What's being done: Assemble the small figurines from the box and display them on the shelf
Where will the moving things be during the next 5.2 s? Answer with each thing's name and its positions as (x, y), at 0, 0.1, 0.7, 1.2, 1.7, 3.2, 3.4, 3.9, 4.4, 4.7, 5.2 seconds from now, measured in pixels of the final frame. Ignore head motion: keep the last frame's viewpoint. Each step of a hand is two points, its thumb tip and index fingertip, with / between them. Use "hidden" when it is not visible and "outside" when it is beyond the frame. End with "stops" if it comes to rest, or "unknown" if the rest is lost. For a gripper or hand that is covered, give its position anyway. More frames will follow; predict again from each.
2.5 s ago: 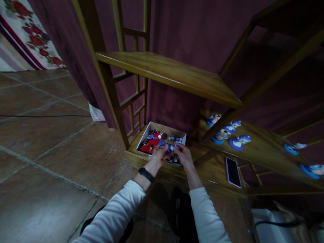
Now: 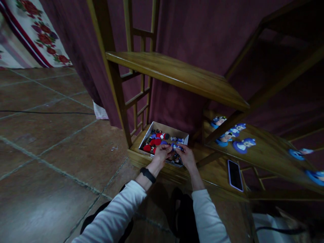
left hand: (174, 146)/(171, 148) (174, 146)/(171, 149) (174, 148)/(170, 148) (174, 149)/(170, 149) (174, 151)/(170, 149) (172, 153)/(174, 150) (173, 153)/(174, 150) (174, 154)/(176, 150) (175, 156)/(176, 153) (174, 157)/(176, 153) (173, 154)/(171, 149)
right hand: (177, 149)/(176, 145) (176, 149)/(176, 145) (176, 149)/(175, 146) (176, 150)/(175, 146) (176, 150)/(175, 147) (175, 153)/(176, 147) (176, 153)/(177, 148) (177, 152)/(178, 147) (178, 155)/(179, 150) (178, 156)/(179, 151) (178, 153)/(179, 147)

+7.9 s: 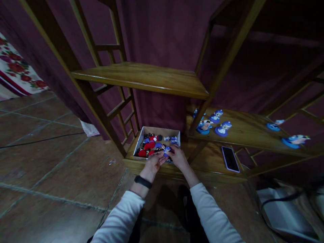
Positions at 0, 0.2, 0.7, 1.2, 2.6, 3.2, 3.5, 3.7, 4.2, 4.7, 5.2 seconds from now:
purple and white duck figurine: (168, 149) (167, 149) (168, 149) (166, 149) (167, 160) (165, 168) (166, 184) (168, 186) stops
round purple figurine base: (166, 154) (166, 154) (167, 153) hidden (167, 164) (165, 173) (166, 189) (168, 192) (169, 192) (170, 190) (168, 192)
left hand: (163, 153)/(163, 152) (164, 153)/(163, 152) (165, 153)/(164, 150) (166, 154)/(164, 150) (166, 164)/(166, 161) (165, 177)/(163, 172) (167, 194)/(164, 184) (169, 194)/(166, 185) (171, 196)/(165, 187) (170, 195)/(166, 187) (167, 193)/(167, 185)
right hand: (169, 152)/(166, 149) (168, 152)/(167, 150) (168, 151)/(167, 150) (166, 152)/(165, 151) (169, 166)/(169, 160) (168, 177)/(168, 170) (170, 194)/(170, 182) (172, 192)/(172, 184) (174, 189)/(174, 185) (174, 191)/(174, 185) (175, 193)/(175, 186)

